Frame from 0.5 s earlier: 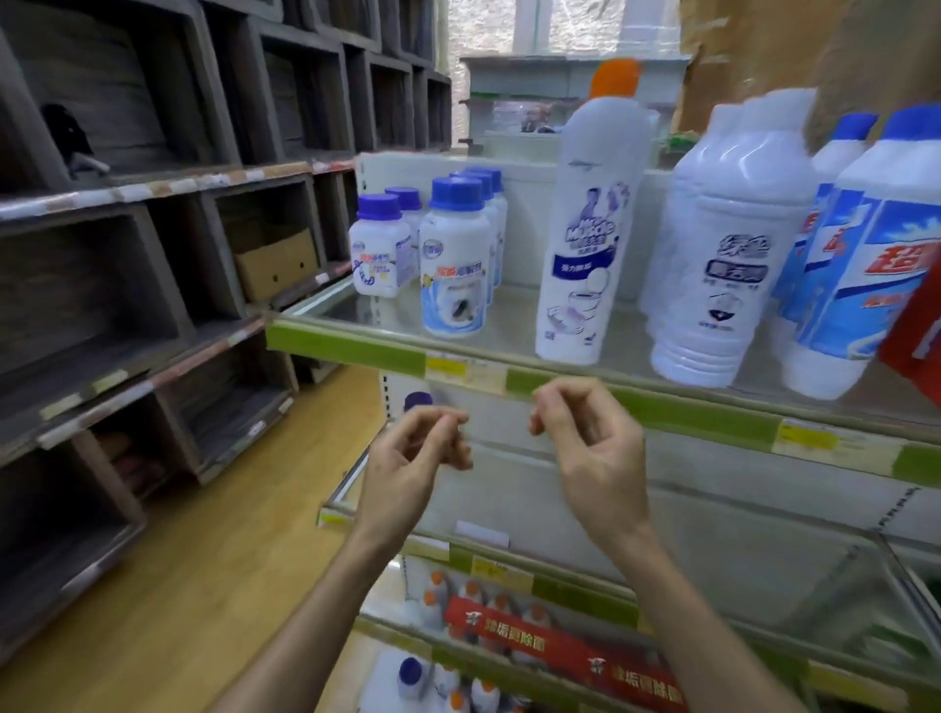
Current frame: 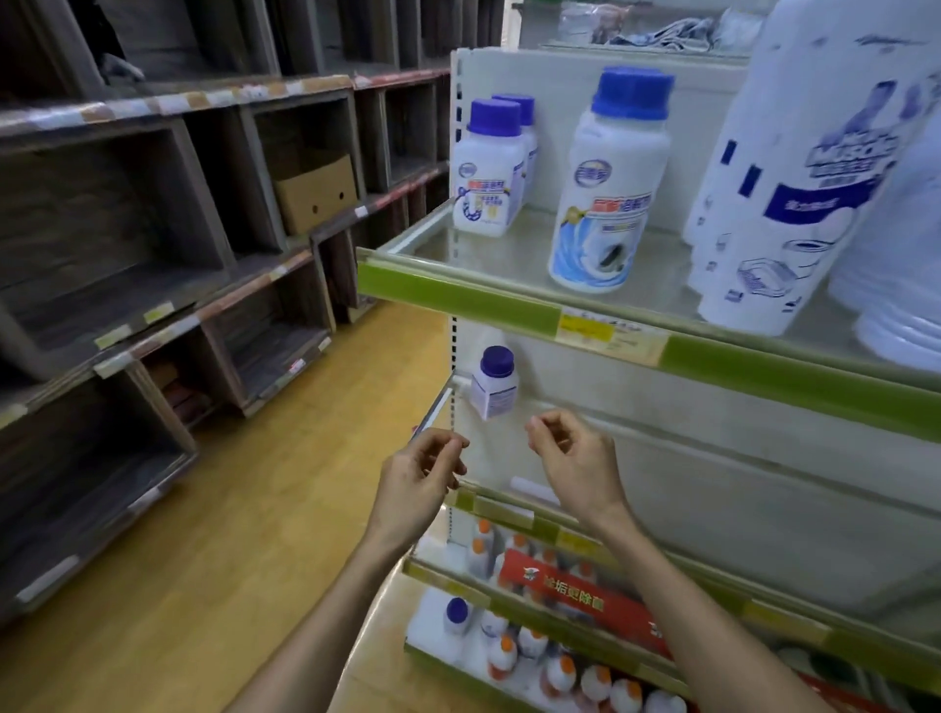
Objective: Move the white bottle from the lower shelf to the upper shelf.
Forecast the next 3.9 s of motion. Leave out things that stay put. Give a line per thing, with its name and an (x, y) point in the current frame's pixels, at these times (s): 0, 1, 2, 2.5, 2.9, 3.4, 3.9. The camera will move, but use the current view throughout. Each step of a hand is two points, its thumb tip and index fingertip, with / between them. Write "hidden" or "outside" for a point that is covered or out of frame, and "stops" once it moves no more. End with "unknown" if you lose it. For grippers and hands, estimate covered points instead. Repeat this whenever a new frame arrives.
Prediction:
small white bottle with purple cap: (494, 387) (438, 395) (410, 296) (380, 280) (399, 170) (450, 193) (457, 188)
left hand: (456, 442)/(467, 448) (445, 448)/(430, 395) (361, 305)/(466, 329) (347, 267)/(457, 312) (410, 202)/(428, 185) (469, 226)/(464, 216) (475, 221)/(466, 212)
right hand: (531, 421)/(527, 436) (441, 373)/(460, 357) (426, 167)/(444, 190) (373, 132)/(390, 181) (385, 26)/(415, 58) (430, 111)/(454, 109) (433, 112)/(463, 99)

